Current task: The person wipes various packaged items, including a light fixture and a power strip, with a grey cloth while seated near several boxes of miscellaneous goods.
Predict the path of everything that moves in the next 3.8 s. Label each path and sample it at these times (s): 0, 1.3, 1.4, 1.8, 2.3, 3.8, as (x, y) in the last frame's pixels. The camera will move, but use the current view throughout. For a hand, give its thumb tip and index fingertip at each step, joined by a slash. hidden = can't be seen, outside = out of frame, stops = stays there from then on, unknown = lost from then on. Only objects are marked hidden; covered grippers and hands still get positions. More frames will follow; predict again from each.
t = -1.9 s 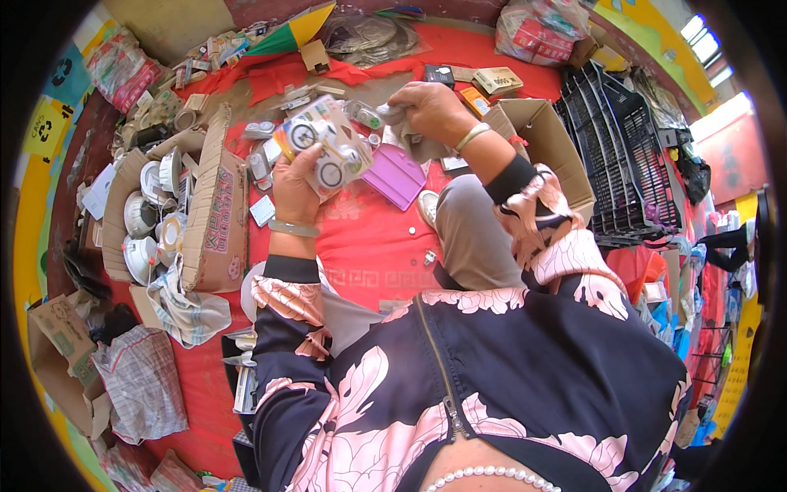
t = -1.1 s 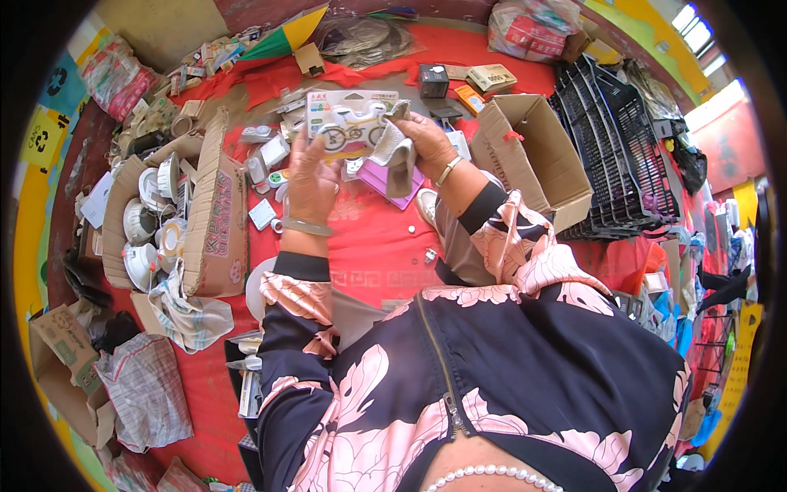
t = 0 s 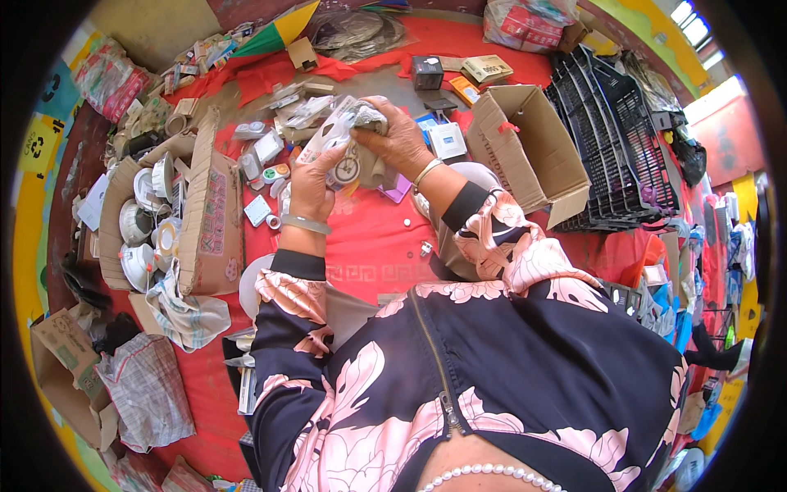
grey cloth: (369, 121) (367, 136) (365, 132) (331, 177) (348, 160) (364, 167)
blister pack with bicycle-shaped item: (337, 141) (331, 141) (327, 138) (307, 134) (321, 127) (327, 133)
left hand: (340, 146)/(340, 126) (319, 144)/(324, 135) (317, 144)/(322, 134) (299, 142)/(306, 125) (311, 140)/(311, 122) (324, 146)/(326, 132)
right hand: (353, 135)/(363, 101) (371, 108)/(360, 104) (367, 108)/(356, 101) (337, 163)/(329, 150) (350, 136)/(346, 124) (367, 135)/(361, 126)

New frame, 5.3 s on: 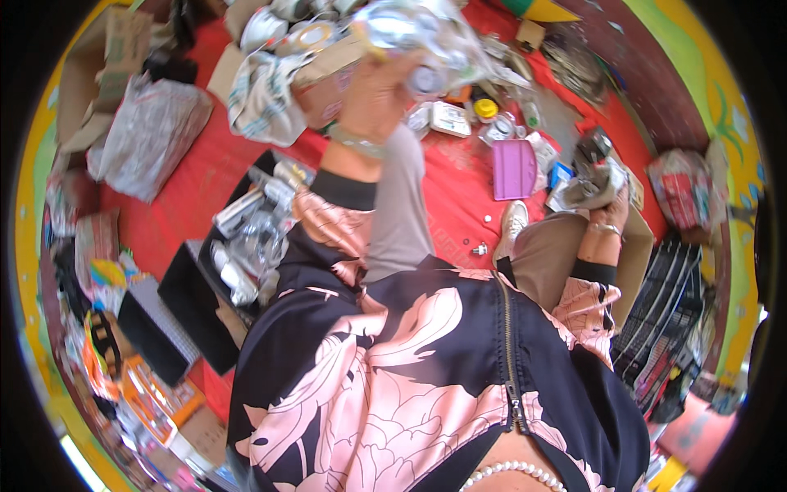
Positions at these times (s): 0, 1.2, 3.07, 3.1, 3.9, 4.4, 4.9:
grey cloth: (588, 184) (583, 182) (569, 171) (569, 171) (538, 131) (620, 138) (541, 123)
blister pack with bicycle-shaped item: (418, 43) (264, 241) hidden hidden hidden hidden hidden
timer socket in clear plastic pack: (418, 121) (418, 121) (436, 94) (446, 90) (551, 113) (544, 131) (530, 149)
left hand: (415, 62)/(417, 50) (280, 274)/(274, 261) (425, 95)/(421, 93) (433, 90)/(430, 88) (509, 98)/(532, 101) (527, 116)/(540, 108) (534, 167)/(546, 129)
right hand: (625, 175)/(615, 164) (613, 167)/(604, 160) (595, 154)/(585, 146) (598, 153)/(587, 145) (539, 144)/(558, 119) (614, 136)/(629, 130) (540, 138)/(543, 105)

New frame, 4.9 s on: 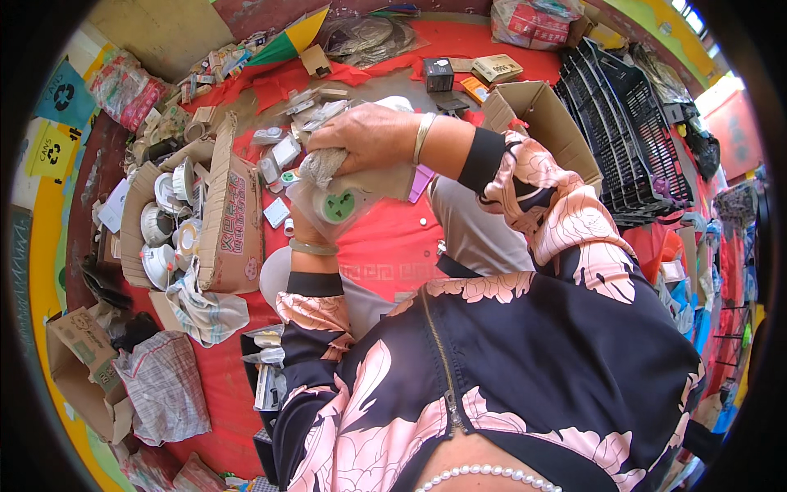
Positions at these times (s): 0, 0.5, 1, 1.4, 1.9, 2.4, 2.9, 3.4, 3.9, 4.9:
grey cloth: (327, 165) (379, 121) (394, 91) (402, 118) (384, 123) (352, 145) (382, 107) (360, 186) (377, 150) (370, 195)
timer socket in clear plastic pack: (348, 184) (341, 185) (319, 166) (366, 168) (366, 182) (359, 183) (327, 159) (301, 167) (289, 170) (299, 161)
left hand: (367, 189)/(342, 157) (311, 175)/(325, 159) (336, 180)/(314, 156) (287, 169)/(326, 153) (368, 179)/(369, 162) (356, 176)/(355, 162) (320, 158)/(318, 141) (301, 163)/(293, 149) (273, 167)/(271, 156) (287, 160)/(291, 147)
right hand: (339, 175)/(315, 152) (395, 133)/(358, 105) (391, 75)/(378, 76) (374, 107)/(364, 101) (365, 100)/(369, 92) (370, 159)/(348, 161) (383, 93)/(354, 77) (361, 185)/(344, 168) (387, 134)/(374, 111) (361, 159)/(353, 152)

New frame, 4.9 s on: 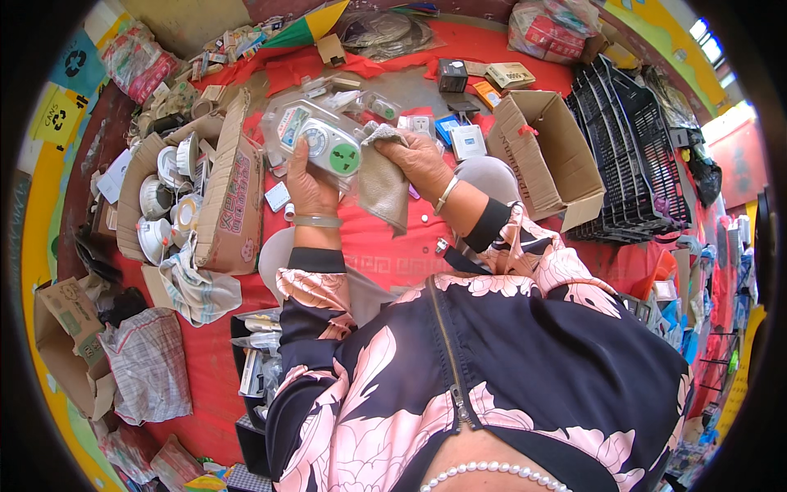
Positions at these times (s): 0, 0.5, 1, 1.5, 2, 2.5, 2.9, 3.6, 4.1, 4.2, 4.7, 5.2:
grey cloth: (382, 182) (374, 228) (355, 156) (434, 54) (400, 88) (358, 103) (465, 114) (354, 106) (418, 172) (412, 155) (387, 160) (352, 161)
timer socket in clear plastic pack: (315, 140) (310, 151) (365, 171) (363, 164) (371, 171) (372, 171) (337, 155) (332, 157) (317, 153) (327, 153) (344, 154) (349, 167)
left hand: (302, 139)/(306, 127) (276, 149)/(307, 122) (347, 169)/(366, 141) (354, 179)/(371, 142) (362, 184)/(376, 148) (358, 172)/(370, 137) (325, 163)/(338, 131) (303, 151)/(325, 134) (283, 157)/(302, 133) (295, 154)/(312, 130) (315, 155)/(336, 135) (315, 147)/(340, 131)
right hand: (377, 146)/(370, 138) (368, 199)/(353, 183) (367, 169)/(347, 156) (438, 68)/(428, 51) (403, 92)/(395, 87) (380, 145)/(355, 142) (445, 69)/(437, 63) (361, 137)/(342, 126) (396, 132)/(389, 124) (382, 131)/(378, 123) (366, 117)/(369, 106) (343, 146)/(337, 139)

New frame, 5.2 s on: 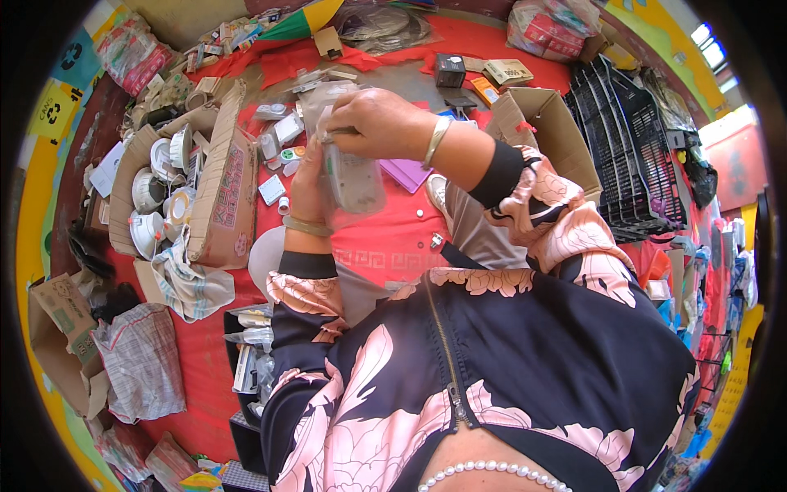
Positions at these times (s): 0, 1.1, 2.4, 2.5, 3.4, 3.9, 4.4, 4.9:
grey cloth: (348, 154) (372, 219) (425, 140) (427, 129) (371, 211) (345, 208) (426, 177) (415, 83)
timer socket in clear plastic pack: (344, 160) (310, 144) (332, 145) (331, 147) (303, 145) (297, 139) (304, 139) (360, 146)
left hand: (310, 140)/(335, 124) (265, 140)/(295, 114) (287, 130)/(321, 112) (289, 130)/(327, 110) (263, 148)/(283, 118) (264, 146)/(284, 121) (251, 146)/(280, 114) (319, 136)/(353, 114)
right hand: (339, 138)/(333, 131) (372, 202)/(361, 199) (428, 71)/(412, 68) (418, 77)/(408, 62) (360, 180)/(356, 171) (333, 185)/(331, 179) (443, 132)/(425, 129) (446, 73)/(417, 57)

